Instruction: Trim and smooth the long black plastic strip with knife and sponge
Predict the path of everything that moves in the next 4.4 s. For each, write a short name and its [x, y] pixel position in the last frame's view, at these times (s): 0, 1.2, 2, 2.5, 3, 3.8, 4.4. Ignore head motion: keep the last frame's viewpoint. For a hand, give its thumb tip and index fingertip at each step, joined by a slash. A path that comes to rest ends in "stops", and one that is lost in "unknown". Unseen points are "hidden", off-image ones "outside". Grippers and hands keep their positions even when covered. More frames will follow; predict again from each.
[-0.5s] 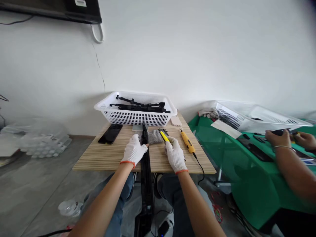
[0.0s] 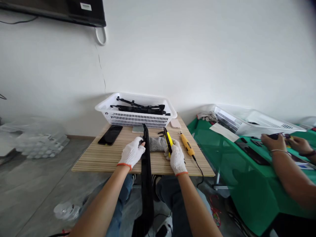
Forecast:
long black plastic strip: [146, 166] [143, 148] hidden hidden [140, 149] [141, 147] [141, 141]
yellow utility knife: [168, 141] [160, 137] [160, 137] [159, 138] [156, 144] [155, 143] [166, 133]
left hand: [144, 143]/[142, 142] [141, 128]/[139, 125] unknown
right hand: [171, 145]/[168, 139] [160, 135]/[160, 144] [160, 138]/[160, 144] [160, 140]/[159, 146] [153, 145]/[156, 150] [153, 144]/[155, 148] [165, 136]/[162, 140]

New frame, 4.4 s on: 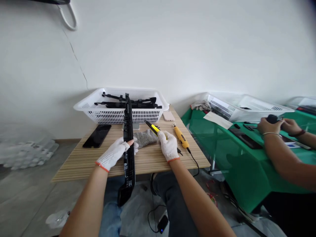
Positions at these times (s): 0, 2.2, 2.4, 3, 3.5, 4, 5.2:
yellow utility knife: [156, 130] [153, 143] [153, 143] [160, 133] [150, 150] [149, 152] [149, 148]
left hand: [136, 140]/[135, 141] [134, 140]/[135, 141] [131, 138]/[133, 139] [133, 147]/[132, 135] [134, 138]/[134, 130] [133, 137]/[132, 129] [133, 136]/[131, 129]

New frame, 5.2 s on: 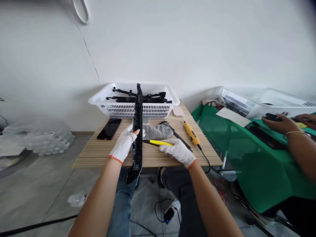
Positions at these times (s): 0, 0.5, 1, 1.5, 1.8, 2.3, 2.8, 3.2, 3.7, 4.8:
long black plastic strip: [138, 130] [137, 129] [135, 132] [137, 142] [136, 143] [133, 145] [139, 148] [137, 151] [145, 156] [149, 156]
yellow utility knife: [159, 143] [158, 141] [161, 138] [169, 130] [163, 130] [160, 137] [162, 138] [162, 135] [165, 135] [173, 135]
left hand: [143, 130]/[141, 123] [142, 129]/[142, 127] [144, 128]/[137, 120] [147, 127]/[142, 128] [142, 120]/[138, 131] [141, 127]/[137, 128] [139, 125]/[140, 127] [138, 132]/[128, 120] [145, 127]/[146, 126] [153, 137]/[153, 128]
right hand: [158, 148]/[156, 146] [156, 145]/[155, 146] [160, 141]/[158, 145] [169, 130]/[169, 138] [163, 132]/[167, 141] [163, 131]/[163, 143] [166, 132]/[164, 142] [166, 131]/[164, 140] [169, 130]/[165, 138] [179, 130]/[173, 137]

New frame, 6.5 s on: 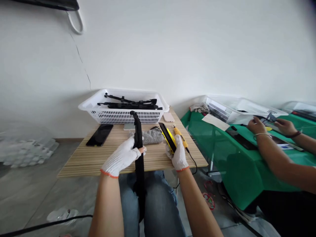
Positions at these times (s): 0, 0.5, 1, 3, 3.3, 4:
long black plastic strip: [140, 161] [144, 160] [143, 161] [142, 155] [147, 158] [149, 168]
yellow utility knife: [168, 138] [166, 139] [160, 143] [162, 140] [165, 140] [162, 136]
left hand: [145, 148]/[145, 141] [149, 141]/[146, 134] [150, 142]/[147, 129] [141, 137]/[137, 127] [149, 138]/[148, 134] [152, 146]/[151, 144]
right hand: [175, 134]/[167, 140] [173, 136]/[171, 141] [166, 138]/[169, 147] [169, 136]/[169, 144] [172, 136]/[170, 141] [165, 137]/[166, 143]

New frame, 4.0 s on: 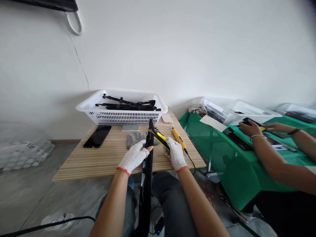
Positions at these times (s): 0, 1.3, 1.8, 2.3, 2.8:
long black plastic strip: [147, 170] [162, 174] [162, 177] [162, 173] [143, 170]
yellow utility knife: [161, 138] [167, 133] [165, 133] [164, 134] [161, 136]
right hand: [163, 138]/[165, 144] [158, 141]/[159, 141] [156, 141]/[156, 142] [157, 139]/[157, 141] [159, 139]/[161, 142]

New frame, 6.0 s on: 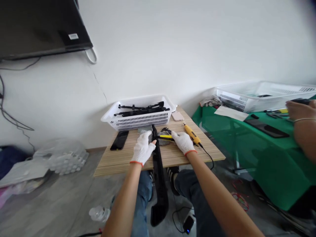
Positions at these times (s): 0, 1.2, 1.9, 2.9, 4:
yellow utility knife: [166, 137] [172, 133] [172, 133] [169, 136] [168, 139]
left hand: [153, 143]/[150, 134] [157, 142]/[155, 133] [158, 143]/[156, 136] [158, 141]/[152, 142] [153, 143]/[151, 142]
right hand: [171, 133]/[172, 140] [179, 129]/[177, 137] [178, 129]/[176, 137] [174, 132]/[175, 141] [172, 132]/[174, 140]

